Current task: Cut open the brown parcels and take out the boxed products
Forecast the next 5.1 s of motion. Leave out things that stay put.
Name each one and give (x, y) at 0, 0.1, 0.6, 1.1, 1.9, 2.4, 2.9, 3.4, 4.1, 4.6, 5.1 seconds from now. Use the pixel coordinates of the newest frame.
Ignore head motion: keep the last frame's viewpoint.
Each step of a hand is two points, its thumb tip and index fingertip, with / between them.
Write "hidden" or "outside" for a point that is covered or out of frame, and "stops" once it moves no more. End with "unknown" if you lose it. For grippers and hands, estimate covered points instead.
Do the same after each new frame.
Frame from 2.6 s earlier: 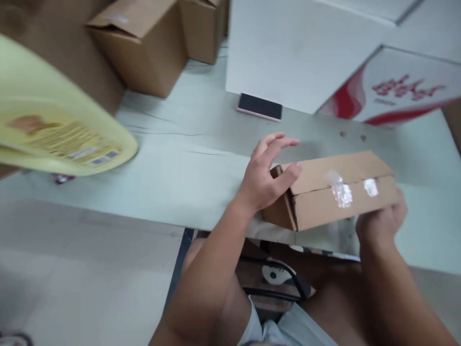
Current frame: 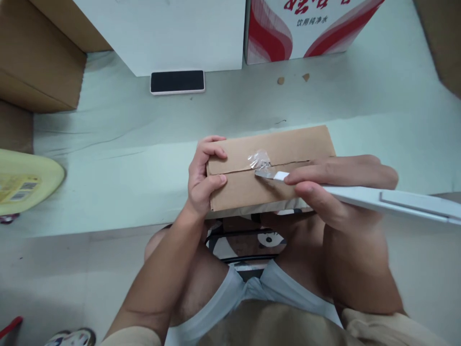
brown cardboard parcel with two tape strips: (270, 169) (270, 170) (269, 171) (268, 170) (270, 168) (257, 162) (266, 176) (273, 172) (286, 179) (284, 182) (278, 170)
white utility knife: (367, 197) (362, 205) (364, 191) (363, 183) outside (347, 150) (311, 137) stops
left hand: (229, 183)/(223, 161) (230, 182)/(223, 161) (230, 181)/(224, 160) (230, 181)/(224, 161) (227, 179)/(213, 149) (218, 148)/(192, 137) (194, 152)/(220, 162) (197, 168)/(223, 178) (204, 211)/(225, 189) (240, 204)/(234, 185) (253, 223)/(241, 182)
right hand: (284, 185)/(279, 192) (279, 195)/(277, 196) (286, 172)/(280, 183) (304, 157)/(291, 176) (419, 151)/(367, 169) (316, 151)/(316, 135) (411, 196)/(334, 179) (414, 187)/(370, 183) (327, 183)/(338, 192) (271, 181)/(298, 185) (275, 208)/(287, 167)

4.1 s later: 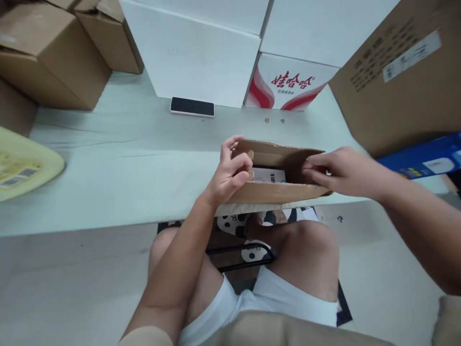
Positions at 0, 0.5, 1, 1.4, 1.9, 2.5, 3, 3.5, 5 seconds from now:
brown cardboard parcel with two tape strips: (279, 175) (280, 175) (276, 169) (272, 167) (194, 124) (133, 121) stops
white and teal lint remover box: (268, 176) (268, 175) (267, 169) (272, 158) (378, 113) (273, 165) (265, 138) (305, 114) (317, 108)
left hand: (248, 174)/(244, 177) (256, 184)/(249, 176) (261, 201)/(253, 174) (254, 198)/(248, 171) (200, 157)/(174, 141) (231, 159)/(229, 156) (253, 150)/(245, 145) (278, 155)/(259, 111) (252, 176)/(245, 184)
right hand: (304, 174)/(309, 181) (272, 174)/(286, 180) (278, 186)/(281, 165) (280, 175)/(291, 145) (457, 138)/(367, 115) (295, 171)/(279, 153) (282, 149)/(270, 149) (301, 155)/(302, 123) (334, 114)/(319, 125)

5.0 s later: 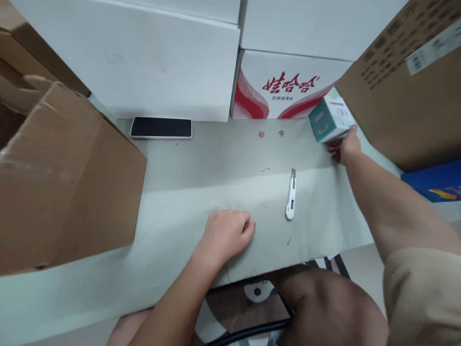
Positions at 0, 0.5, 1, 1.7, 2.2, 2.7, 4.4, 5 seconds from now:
brown cardboard parcel with two tape strips: (65, 178) (65, 178) (65, 178) (223, 150) (409, 160) (373, 128) (283, 123) hidden
brown cardboard parcel with three tape strips: (18, 82) (18, 82) (18, 82) (18, 82) (18, 82) (18, 82) (18, 82) outside
white utility knife: (291, 195) (291, 195) (291, 195) (291, 195) (291, 195) (291, 195) outside outside
left hand: (248, 223)/(239, 236) (249, 223)/(244, 236) (243, 235)/(247, 237) (247, 251)/(251, 247) (257, 239)/(256, 246) (257, 228)/(251, 243) (230, 246)/(236, 236) (201, 241)/(213, 228)
right hand: (354, 121)/(333, 135) (315, 159)/(312, 154) (95, 101)/(83, 87) (283, 180)/(282, 179) (458, 208)/(445, 203) (386, 133)/(387, 131) outside outside

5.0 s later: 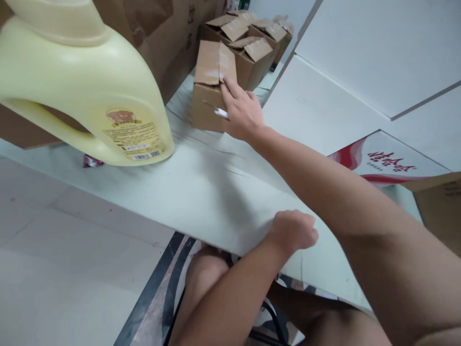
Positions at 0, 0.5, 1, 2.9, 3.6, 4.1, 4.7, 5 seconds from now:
brown cardboard parcel with three tape strips: (215, 85) (297, 182) (281, 192) (296, 217) (305, 225) stops
white utility knife: (220, 112) (393, 249) (396, 254) hidden outside outside outside outside
left hand: (311, 230)/(310, 226) (327, 208)/(318, 207) (330, 187)/(322, 179) (366, 231)/(349, 216) (376, 239)/(350, 220) (378, 240)/(352, 221) (376, 239)/(352, 222) (369, 238)/(355, 223)
right hand: (225, 119)/(218, 87) (371, 228)/(374, 219) (372, 230)/(365, 227) unknown

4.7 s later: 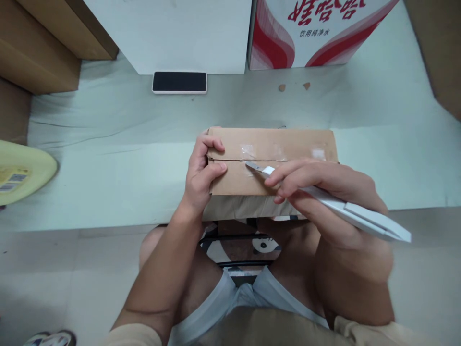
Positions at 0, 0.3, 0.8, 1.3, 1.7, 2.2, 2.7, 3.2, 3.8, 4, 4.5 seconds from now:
brown cardboard parcel with three tape strips: (272, 161) (271, 161) (271, 162) (268, 163) (267, 162) (263, 161) (261, 160) (274, 169) (269, 178) (276, 183) (253, 198)
white utility knife: (331, 204) hidden hidden (456, 189) outside (434, 170) (341, 145) (337, 149) stops
left hand: (228, 165)/(216, 154) (227, 166)/(220, 153) (225, 166)/(220, 153) (225, 165)/(219, 153) (228, 166)/(219, 150) (228, 165)/(203, 134) (223, 164)/(206, 143) (182, 153)/(226, 162) (184, 184)/(192, 179) (194, 184)/(188, 181) (149, 258)/(136, 226)
right hand: (288, 191)/(279, 206) (319, 186)/(317, 186) (345, 184)/(348, 185) (403, 183)/(406, 179) (395, 178)/(399, 184) (414, 153)/(417, 155) (316, 154)/(320, 147) (378, 171)/(350, 173) (404, 216)/(338, 206) (356, 198)/(377, 187) (368, 205)/(359, 205)

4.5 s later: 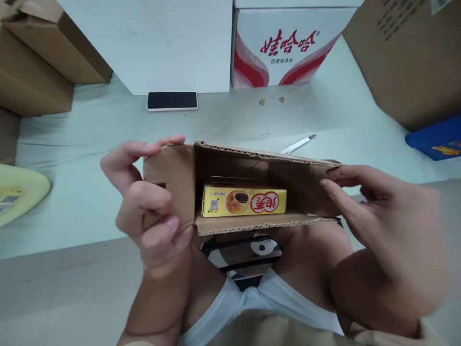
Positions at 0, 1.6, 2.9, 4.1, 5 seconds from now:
brown cardboard parcel with three tape strips: (249, 187) (249, 172) (122, 146) stops
yellow snack box: (244, 202) (248, 172) (314, 121) (298, 44) (353, 100)
left hand: (187, 216)/(159, 214) (206, 181)/(174, 167) unknown
right hand: (329, 181)/(325, 183) (270, 185)/(266, 165) (301, 140)/(295, 144) (358, 115)/(326, 83) (363, 116)/(361, 111)

